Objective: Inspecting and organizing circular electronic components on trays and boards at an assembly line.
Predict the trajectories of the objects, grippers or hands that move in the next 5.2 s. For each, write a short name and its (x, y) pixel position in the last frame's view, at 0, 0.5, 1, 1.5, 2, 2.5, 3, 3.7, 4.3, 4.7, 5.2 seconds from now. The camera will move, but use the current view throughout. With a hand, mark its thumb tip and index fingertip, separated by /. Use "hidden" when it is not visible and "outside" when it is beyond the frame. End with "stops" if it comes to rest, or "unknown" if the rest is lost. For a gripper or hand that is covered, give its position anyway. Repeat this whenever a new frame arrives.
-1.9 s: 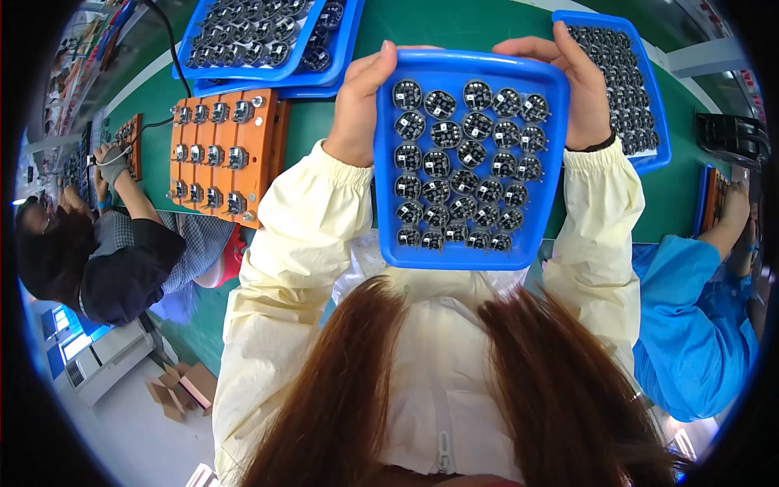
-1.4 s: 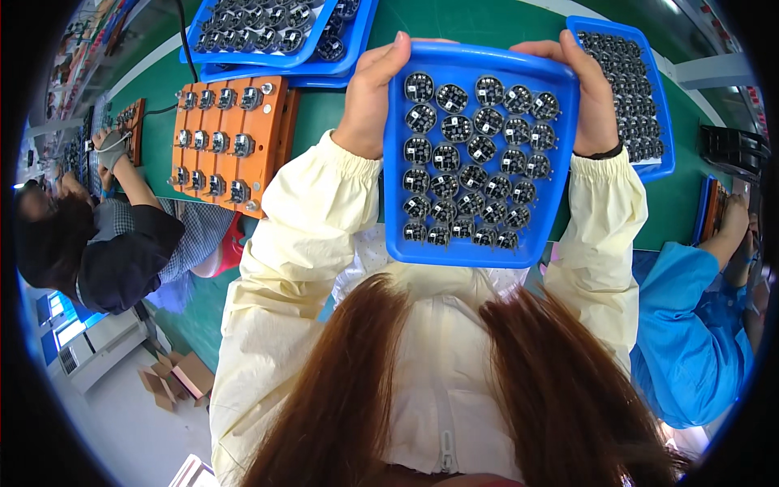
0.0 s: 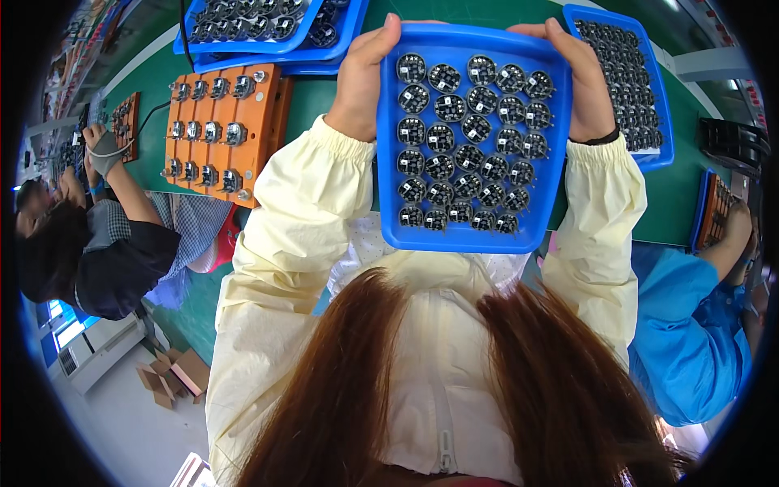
right hand: (554, 23)/(511, 33) (551, 25)/(510, 36) (554, 25)/(515, 36) (553, 25)/(510, 34) (551, 25)/(511, 34) (550, 26)/(513, 38) (552, 26)/(520, 34) (549, 27)/(519, 37) (537, 31)/(522, 44) stops

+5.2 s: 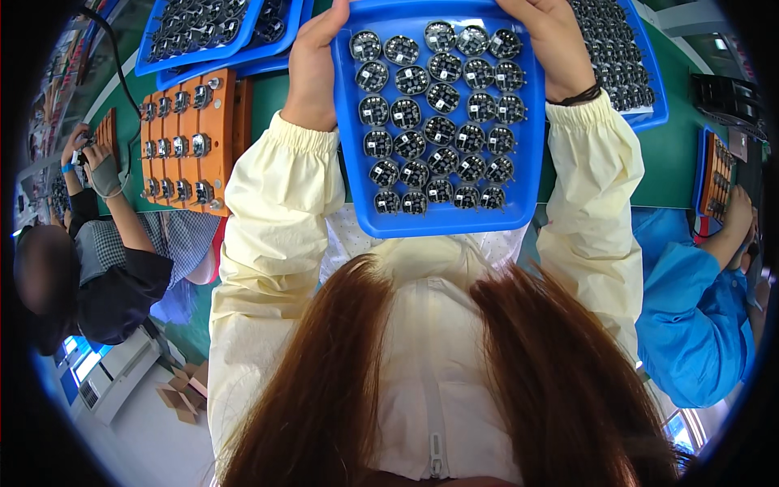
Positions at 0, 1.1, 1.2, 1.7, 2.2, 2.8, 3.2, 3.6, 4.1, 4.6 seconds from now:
blue tray of round components: (441, 113) (443, 113) (443, 113) (445, 111) (441, 112) (441, 112) (446, 109) (443, 106) (457, 96) (464, 162)
right hand: outside/(489, 4) outside/(484, 5) outside/(485, 6) outside/(493, 11) outside/(494, 11) outside/(490, 7) outside/(485, 4) outside (583, 15)/(565, 11) (668, 142)/(651, 123)

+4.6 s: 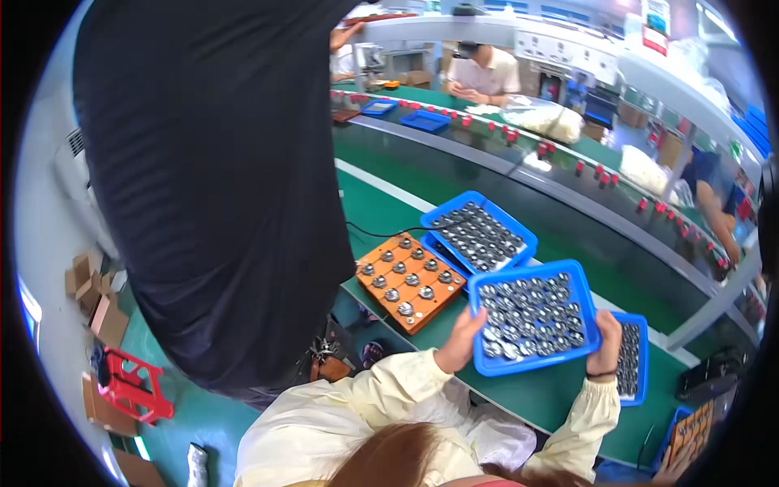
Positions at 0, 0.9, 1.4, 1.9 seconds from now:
blue tray of round components: (533, 317) (534, 264) (526, 261) (516, 265)
left hand: (482, 309)/(494, 297) (449, 302)/(480, 298) (489, 373)/(499, 376) (527, 402)/(535, 399)
right hand: (602, 319)/(594, 315) (582, 280)/(579, 270) (560, 276)/(557, 272) (550, 273)/(547, 269)

